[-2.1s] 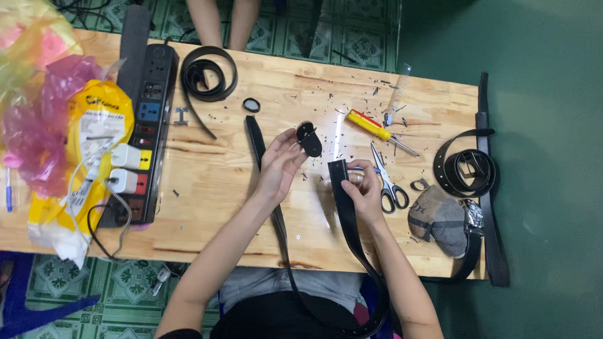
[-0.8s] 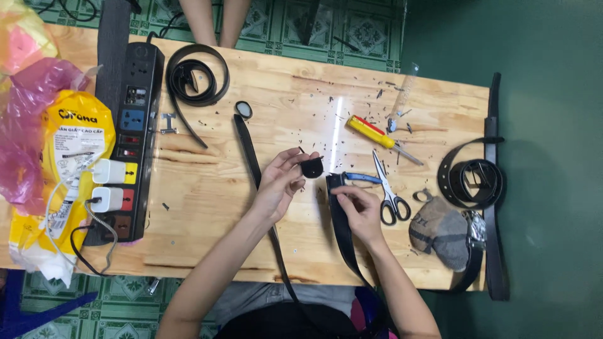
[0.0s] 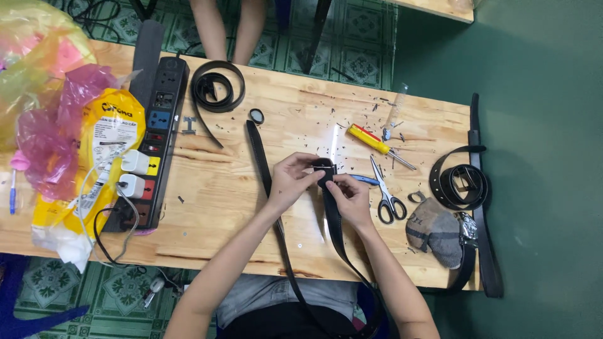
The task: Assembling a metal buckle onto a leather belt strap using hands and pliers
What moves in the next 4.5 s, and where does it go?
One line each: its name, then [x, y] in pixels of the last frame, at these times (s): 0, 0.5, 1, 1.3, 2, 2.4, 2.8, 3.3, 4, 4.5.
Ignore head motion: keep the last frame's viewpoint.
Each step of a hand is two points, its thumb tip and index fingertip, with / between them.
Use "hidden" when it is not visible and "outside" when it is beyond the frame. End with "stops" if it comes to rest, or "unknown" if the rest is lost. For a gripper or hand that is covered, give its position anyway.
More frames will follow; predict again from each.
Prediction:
metal buckle with black leather tab: [323, 168] [323, 165] [324, 165] [308, 152] [314, 150] [301, 145] [293, 148] [309, 159] [318, 166] [322, 163]
long black leather belt strap: [337, 240] [334, 241] [335, 243] [340, 243] [338, 244] [332, 244] stops
left hand: [325, 175]/[319, 158] [322, 173]/[319, 163] [324, 172]/[324, 161] [309, 156]/[308, 144] [319, 168]/[312, 144] [306, 158]/[303, 142] [296, 156]/[296, 151] [306, 166]/[308, 157] [319, 169]/[320, 157] [325, 178]/[324, 157]
right hand: [327, 181]/[326, 181] [329, 183]/[328, 181] [326, 183]/[328, 181] [334, 182]/[337, 165] [324, 190]/[330, 164] [346, 178]/[345, 161] [366, 166]/[361, 164] [344, 166]/[347, 165] [322, 181]/[326, 175] [325, 178]/[335, 169]

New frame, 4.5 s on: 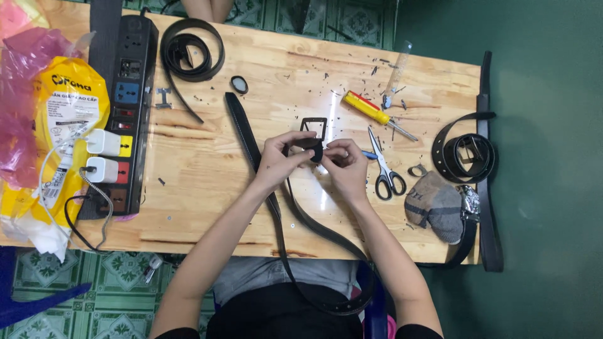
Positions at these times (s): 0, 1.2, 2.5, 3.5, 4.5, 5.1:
metal buckle with black leather tab: [313, 138] [318, 139] [326, 142] [322, 135] [316, 137] [312, 132]
left hand: [317, 155]/[315, 132] [311, 152]/[320, 138] [314, 161]/[326, 139] [316, 154]/[319, 122] [307, 144]/[306, 136] [307, 143]/[305, 137]
right hand: [317, 154]/[328, 144] [321, 156]/[336, 132] [325, 154]/[346, 129] [328, 158]/[343, 131] [325, 156]/[329, 139] [324, 156]/[328, 135]

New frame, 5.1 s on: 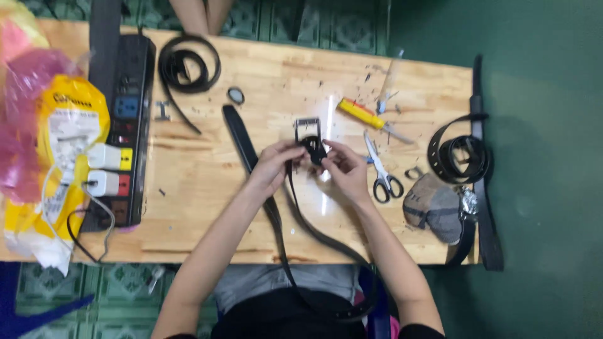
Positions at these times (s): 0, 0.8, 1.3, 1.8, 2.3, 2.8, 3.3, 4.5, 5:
metal buckle with black leather tab: [310, 139] [316, 141] [320, 147] [317, 146] stops
right hand: [322, 162]/[325, 142] [325, 162]/[325, 152] [327, 163]/[325, 153] [325, 167]/[322, 155] [323, 167]/[320, 158] [321, 164]/[319, 154] [322, 164]/[320, 154] [324, 166]/[322, 158] [324, 167]/[322, 159]

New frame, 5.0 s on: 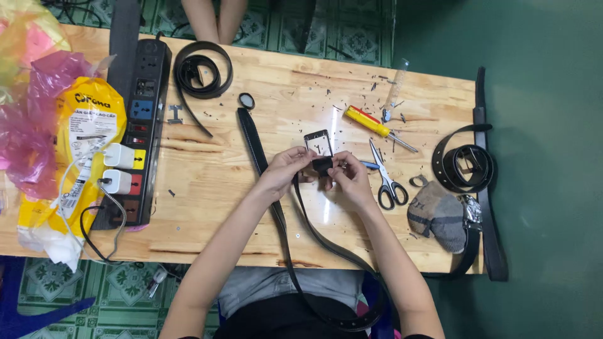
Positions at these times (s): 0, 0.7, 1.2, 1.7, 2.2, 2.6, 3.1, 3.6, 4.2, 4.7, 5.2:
metal buckle with black leather tab: [320, 153] [317, 151] [315, 152] [314, 155] [311, 157] [309, 158] [309, 158] [312, 161] [316, 164] [315, 156] [309, 151]
left hand: [313, 152]/[315, 153] [313, 149]/[306, 138] [310, 148]/[311, 145] [312, 148]/[311, 145] [311, 149]/[307, 147] [313, 153]/[300, 151] [315, 151]/[301, 153] [316, 155]/[305, 154] [321, 158]/[310, 158] [317, 154]/[307, 156] [314, 155]/[304, 151]
right hand: [330, 172]/[328, 164] [327, 172]/[325, 163] [325, 172]/[323, 164] [323, 176]/[322, 169] [320, 177]/[321, 169] [318, 179]/[315, 172] [320, 177]/[317, 169] [329, 176]/[314, 166] [314, 179]/[310, 169] [321, 175]/[318, 167] [336, 163]/[325, 158]

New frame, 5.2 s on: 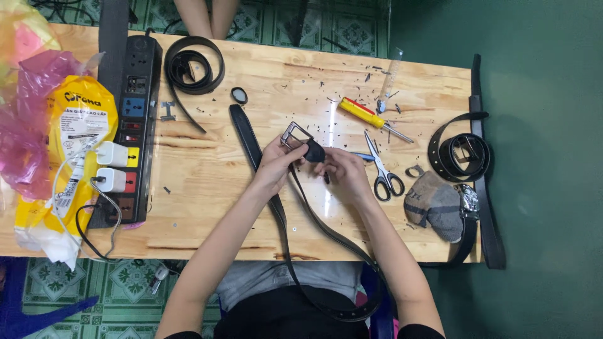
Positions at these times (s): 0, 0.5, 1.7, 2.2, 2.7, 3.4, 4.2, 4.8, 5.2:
metal buckle with black leather tab: [302, 143] [306, 142] [307, 147] [307, 149] [306, 147] [308, 148] [303, 144] [302, 145] [288, 139]
left hand: [307, 147]/[297, 143] [306, 140]/[300, 143] [310, 146]/[295, 148] [311, 148]/[295, 150] [311, 146]/[294, 150] [317, 156]/[296, 153] [310, 155]/[289, 145] [317, 157]/[297, 146] [300, 146]/[283, 140]
right hand: [330, 153]/[318, 149] [326, 157]/[326, 141] [327, 155]/[334, 145] [335, 151]/[334, 145] [322, 164]/[331, 146] [328, 157]/[337, 145] [323, 157]/[333, 151] [319, 159]/[336, 149] [298, 177]/[313, 172]

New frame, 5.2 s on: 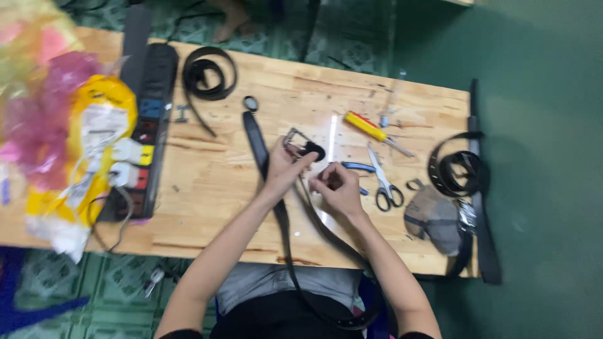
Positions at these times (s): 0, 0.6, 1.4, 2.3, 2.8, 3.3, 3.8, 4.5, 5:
metal buckle with black leather tab: [303, 146] [298, 136] [317, 150] [320, 151] [323, 149] [324, 153] stops
long black leather belt strap: [332, 237] [354, 233] [352, 237] stops
left hand: [314, 154]/[299, 146] [309, 140]/[294, 137] [326, 168]/[310, 149] [329, 173]/[316, 142] [325, 158]/[324, 137] [329, 170]/[323, 138] [329, 167]/[325, 143] [327, 163]/[329, 156] [328, 155]/[332, 153]
right hand: [310, 183]/[325, 179] [334, 175]/[328, 155] [341, 165]/[347, 149] [340, 165]/[346, 147] [340, 164]/[347, 148] [339, 166]/[345, 147] [337, 167]/[344, 147] [338, 167]/[345, 149] [331, 171]/[340, 152]

